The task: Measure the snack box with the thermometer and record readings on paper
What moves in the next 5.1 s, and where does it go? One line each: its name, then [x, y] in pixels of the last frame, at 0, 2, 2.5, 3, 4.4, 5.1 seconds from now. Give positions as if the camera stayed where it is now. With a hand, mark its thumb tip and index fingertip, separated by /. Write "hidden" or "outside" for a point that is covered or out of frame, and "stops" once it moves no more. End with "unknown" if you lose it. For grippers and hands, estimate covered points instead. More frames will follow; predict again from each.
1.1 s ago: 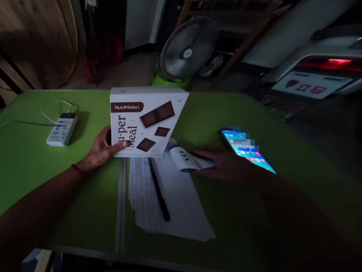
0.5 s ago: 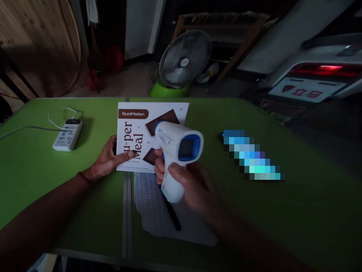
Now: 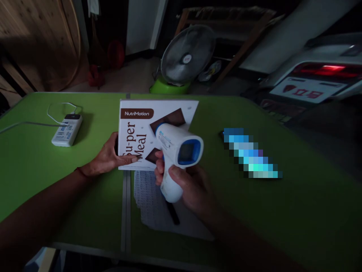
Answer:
white NutriMotion snack box: [152, 133] [155, 117] [156, 115] [154, 113] [162, 113] [163, 112]
white and blue infrared thermometer: [177, 156] [204, 157] stops
black pen: [171, 210] [171, 210] [196, 167] [222, 165] [200, 175] [201, 175]
left hand: [140, 159]/[131, 139] [139, 142]/[128, 127] [138, 148]/[128, 132] [139, 148]/[129, 131] stops
right hand: [163, 165]/[154, 165] [168, 175]/[169, 164] [188, 164]/[189, 155] [182, 160]/[180, 159] [166, 173]/[165, 173] [167, 173]/[167, 173]

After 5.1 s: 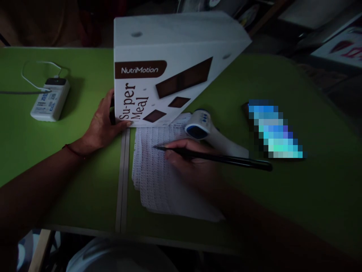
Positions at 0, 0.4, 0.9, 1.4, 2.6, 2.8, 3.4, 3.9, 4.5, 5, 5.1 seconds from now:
black pen: [212, 157] [216, 155] [223, 157] [231, 158] [226, 166] [226, 165] [226, 163] [220, 165] [227, 167] [223, 167] [223, 165]
left hand: [133, 124]/[123, 97] [133, 125]/[122, 95] [134, 125]/[126, 100] [135, 124]/[125, 100] [138, 124]/[127, 102] [138, 124]/[126, 104] [139, 124]/[127, 102] [142, 124]/[128, 97] [140, 124]/[128, 103] [142, 124]/[128, 102] [141, 124]/[127, 98]
right hand: [165, 151]/[165, 151] [168, 151]/[167, 151] [169, 151]/[170, 151] [171, 151]/[172, 152] [183, 150]/[168, 143] [175, 150]/[172, 149] [170, 153]/[170, 154] [166, 155]/[166, 156] [167, 156]/[167, 157] stops

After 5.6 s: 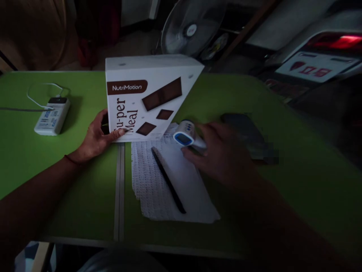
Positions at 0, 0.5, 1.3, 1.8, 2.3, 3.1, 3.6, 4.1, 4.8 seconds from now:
white NutriMotion snack box: [149, 100] [151, 107] [154, 106] [154, 105] [154, 106] [156, 105] [156, 96] [157, 93] [157, 90]
white and blue infrared thermometer: [192, 138] [218, 142] [171, 160] [170, 160] [168, 159] [170, 160] [193, 141] [203, 144] [203, 144]
black pen: [169, 181] [169, 181] [169, 181] [169, 181] [169, 181] [169, 181] [169, 181] [176, 178] [216, 170]
left hand: [129, 130]/[118, 117] [134, 133]/[123, 123] [137, 139]/[133, 121] [137, 140]/[131, 121] [136, 140]/[131, 119] [135, 138]/[128, 123] [133, 133]/[118, 107] unknown
right hand: [183, 147]/[185, 137] [190, 159]/[177, 147] [155, 167]/[163, 175] [154, 168]/[162, 174] [154, 169]/[162, 174] [156, 171]/[161, 172] [189, 151]/[191, 143] [164, 170]/[158, 160] [169, 156]/[165, 156]

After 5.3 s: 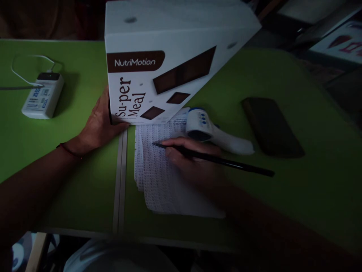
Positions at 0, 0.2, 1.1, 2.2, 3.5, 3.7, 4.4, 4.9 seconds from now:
black pen: [213, 159] [215, 158] [217, 159] [219, 158] [217, 159] [218, 159] [222, 159] [213, 160]
right hand: [165, 148]/[158, 148] [165, 148]/[159, 149] [169, 148]/[163, 149] [170, 146]/[163, 148] [169, 149]/[162, 151] [170, 149]/[164, 151] [172, 149]/[166, 151] [166, 151]/[160, 152]

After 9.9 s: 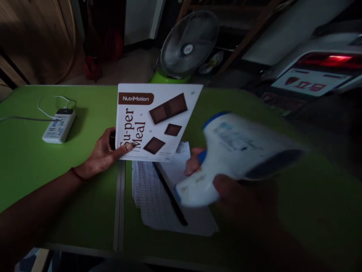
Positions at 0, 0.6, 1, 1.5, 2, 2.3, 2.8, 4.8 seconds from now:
white NutriMotion snack box: [155, 122] [155, 123] [155, 122] [156, 121] [155, 121] [155, 121] [142, 111] hidden
white and blue infrared thermometer: [235, 155] [166, 174] [168, 172] [167, 172] [166, 172] [165, 173] [187, 161] [205, 157]
black pen: [171, 196] [171, 196] [171, 196] [171, 196] [171, 196] [171, 196] [171, 196] [204, 174]
left hand: [134, 146]/[123, 133] [138, 152]/[133, 134] [137, 151]/[133, 134] [138, 151]/[133, 134] [138, 151]/[132, 135] [138, 150]/[131, 135] [128, 139]/[118, 127] unknown
right hand: [193, 168]/[189, 153] [149, 184]/[157, 186] [151, 181]/[159, 184] [151, 181]/[159, 184] [149, 182]/[156, 184] [149, 184]/[154, 184] [179, 172]/[178, 166] [181, 160]/[166, 158]

